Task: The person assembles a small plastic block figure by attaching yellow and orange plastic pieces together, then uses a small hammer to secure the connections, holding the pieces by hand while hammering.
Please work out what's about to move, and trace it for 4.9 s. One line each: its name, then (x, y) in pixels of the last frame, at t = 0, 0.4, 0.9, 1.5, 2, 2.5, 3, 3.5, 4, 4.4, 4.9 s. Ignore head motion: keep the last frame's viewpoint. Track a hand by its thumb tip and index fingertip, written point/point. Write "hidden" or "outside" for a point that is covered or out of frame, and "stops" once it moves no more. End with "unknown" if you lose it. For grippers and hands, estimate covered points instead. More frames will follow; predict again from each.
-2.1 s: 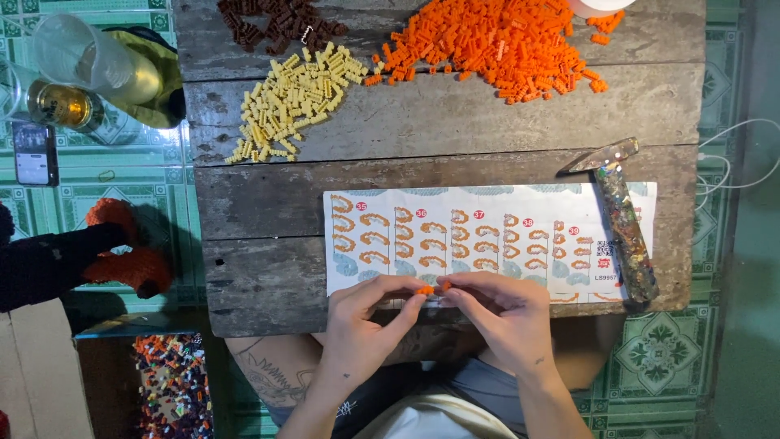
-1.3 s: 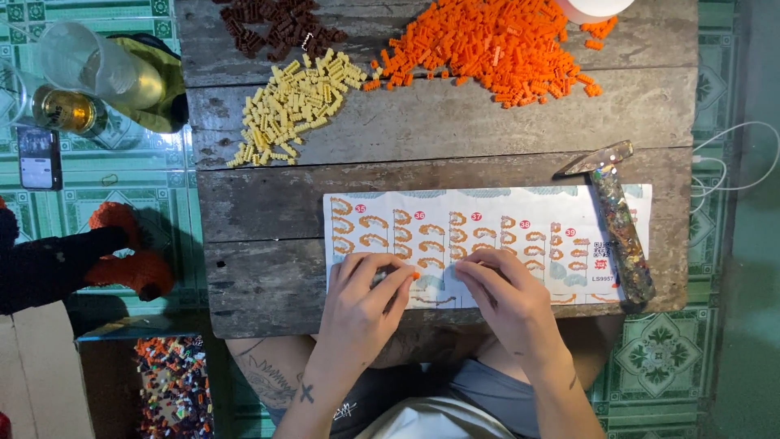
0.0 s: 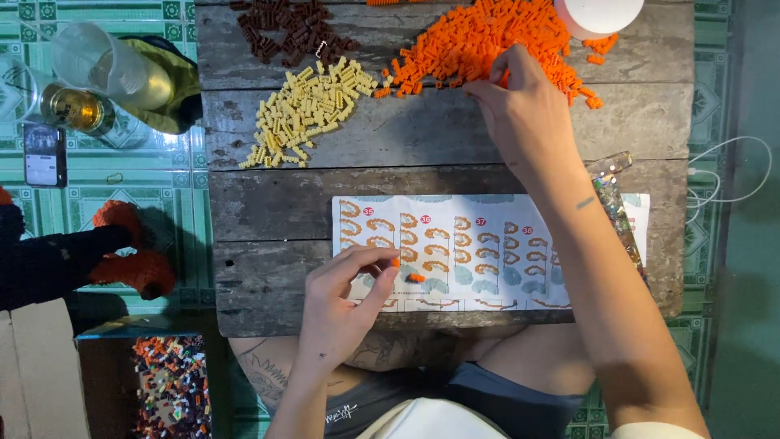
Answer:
orange block assembly: (395, 261) (406, 275) (438, 301) (446, 302) (447, 303) (445, 306) (447, 308) (476, 293) (466, 282) (450, 293) (445, 297)
small orange block piece: (416, 278) (416, 278) (416, 278) (416, 278) (416, 278) (416, 278) (416, 278) (417, 278) (425, 285) (433, 294) (434, 296)
small orange block piece: hidden (469, 250) (452, 302) (451, 303) hidden hidden hidden hidden hidden hidden hidden
left hand: (393, 272)/(398, 255) (402, 281)/(407, 275) (436, 307)/(438, 298) (442, 307)/(444, 300) (443, 309)/(445, 300) (439, 311)/(442, 302) (442, 313)/(445, 303) (417, 286)/(420, 261) (422, 294)/(425, 282) (426, 297)/(433, 290) (431, 302)/(433, 287)
right hand: (478, 96)/(470, 87) (469, 251)/(469, 253) (459, 311)/(457, 299) (456, 311)/(454, 305) (454, 314)/(454, 306) (451, 316)/(451, 310) (451, 316)/(452, 312) (476, 297)/(468, 291) (468, 291)/(464, 277) (455, 299)/(449, 288) (450, 305)/(448, 292)

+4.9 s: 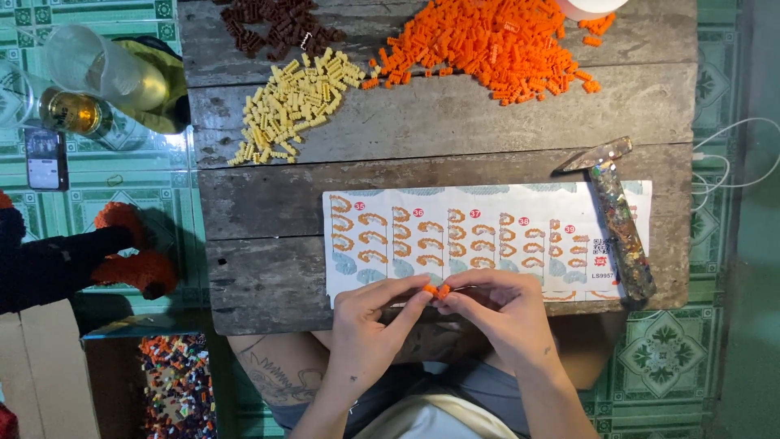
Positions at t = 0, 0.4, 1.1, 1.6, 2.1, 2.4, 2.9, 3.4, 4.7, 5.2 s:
orange block assembly: (440, 290) (438, 291) (436, 290) (435, 288) (441, 290) (433, 287) (430, 271) (429, 273) (428, 266) (427, 262)
left hand: (426, 296)/(428, 280) (427, 298)/(429, 285) (426, 297)/(427, 282) (427, 299)/(429, 287) (434, 299)/(434, 286) (429, 296)/(431, 283) (422, 278)/(422, 267) (425, 279)/(420, 274) (425, 274)/(424, 264) (423, 275)/(421, 264)
right hand: (445, 298)/(444, 285) (445, 299)/(445, 286) (442, 296)/(442, 291) (441, 297)/(443, 291) (443, 294)/(440, 284) (440, 294)/(436, 281) (445, 103)/(437, 90) (423, 89)/(417, 84) (464, 258)/(463, 254) (435, 263)/(434, 260)

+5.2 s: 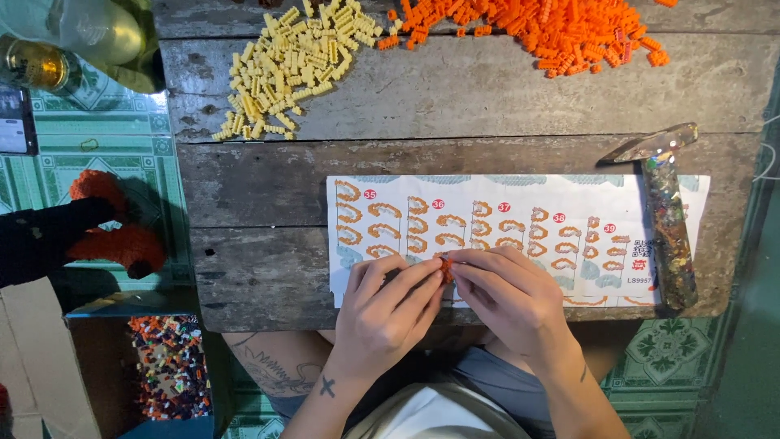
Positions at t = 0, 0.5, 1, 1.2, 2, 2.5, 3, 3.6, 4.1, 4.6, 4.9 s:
orange block assembly: (446, 270) (444, 269) (449, 266) (452, 271) (454, 285) (451, 281) (454, 273) (453, 275) (449, 279) (447, 262) (450, 266)
left hand: (440, 283)/(439, 272) (442, 286)/(434, 282) (447, 290)/(444, 278) (449, 290)/(450, 269) (455, 290)/(448, 279) (448, 289)/(443, 275) (443, 282)/(442, 272) (455, 285)/(442, 272) (452, 284)/(445, 267) (431, 280)/(436, 269) (433, 280)/(439, 267)
right hand: (455, 271)/(454, 268) (456, 283)/(452, 271) (465, 293)/(463, 280) (451, 199)/(458, 195) (407, 16)/(418, 6) (504, 254)/(497, 249) (475, 275)/(475, 270) (471, 266)/(469, 259) (495, 272)/(485, 258) (489, 284)/(479, 268) (469, 284)/(463, 278)

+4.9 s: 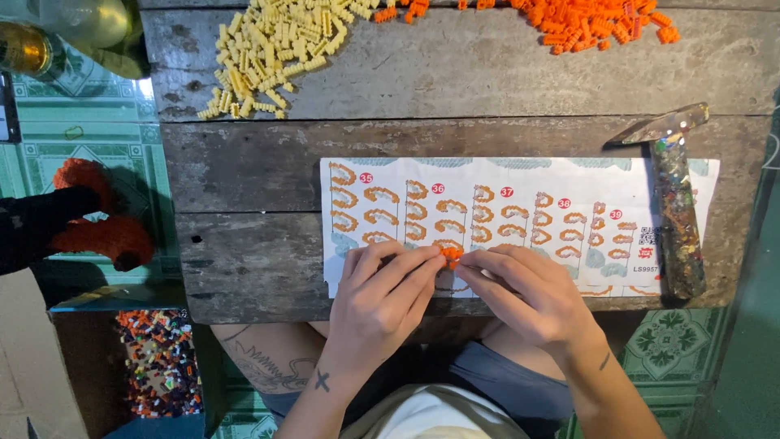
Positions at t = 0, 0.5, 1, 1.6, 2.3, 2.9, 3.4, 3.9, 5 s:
orange block assembly: (451, 254) (450, 256) (450, 256) (454, 263) (456, 268) (442, 263) stops
left hand: (434, 269)/(439, 256) (435, 269)/(441, 257) (438, 271)/(447, 265) (439, 274)/(445, 269) (454, 283)/(452, 265) (451, 279)/(425, 273) (444, 286)/(413, 283) (412, 261)/(419, 250) (446, 278)/(424, 262)
right hand: (471, 273)/(465, 267) (464, 272)/(462, 270) (459, 272)/(458, 277) (492, 263)/(481, 251) (481, 289)/(484, 279) (481, 283)/(484, 276) (485, 271)/(487, 266) (487, 269)/(487, 266) (489, 136)/(489, 135)

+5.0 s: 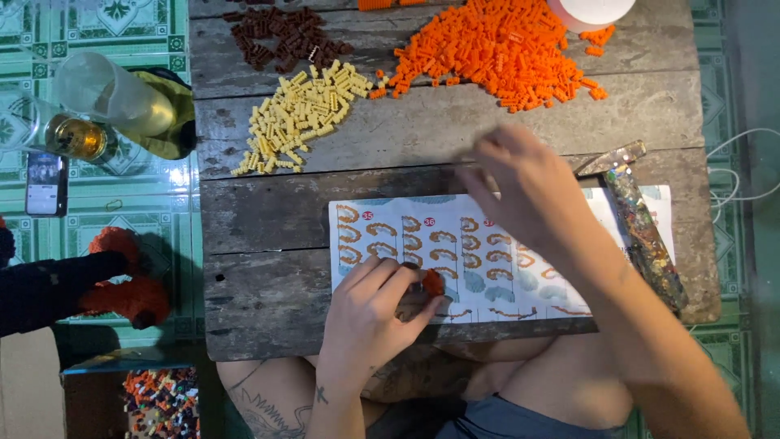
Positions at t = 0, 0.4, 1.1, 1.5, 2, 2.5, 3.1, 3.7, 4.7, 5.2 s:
left hand: (440, 295)/(418, 281) (443, 298)/(421, 278) (439, 297)/(424, 278) (435, 296)/(426, 275) (432, 291)/(427, 273) (431, 293)/(425, 277) (435, 296)/(415, 292) (446, 312)/(419, 288) (442, 304)/(429, 281) (435, 302)/(431, 276)
right hand: (463, 169)/(463, 169) (395, 72)/(394, 65) (465, 239)/(463, 230) (476, 269)/(461, 261) (443, 279)/(436, 269) (442, 280)/(436, 268) (441, 249)/(442, 241) (420, 116)/(421, 123) (487, 290)/(481, 282) (455, 281)/(456, 280)

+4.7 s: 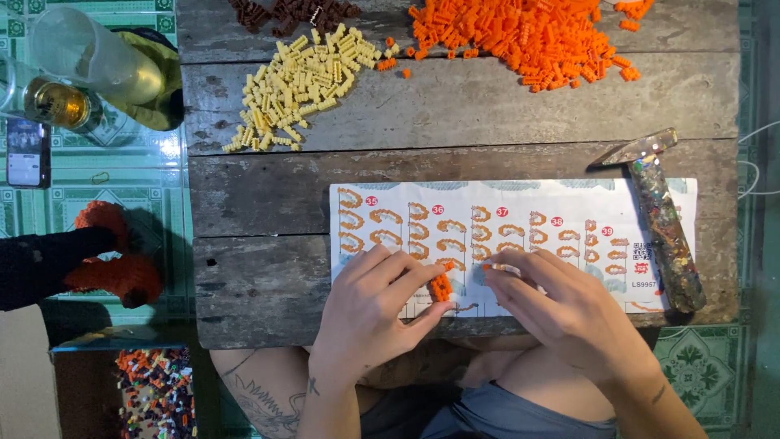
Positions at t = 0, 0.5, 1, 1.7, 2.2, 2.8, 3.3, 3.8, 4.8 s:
right hand: (498, 287)/(492, 278) (464, 276)/(466, 276) (470, 287)/(466, 277) (431, 61)/(418, 45) (479, 212)/(479, 214) (490, 288)/(479, 275) (471, 285)/(470, 275) (472, 282)/(473, 273) (470, 358)/(500, 356)

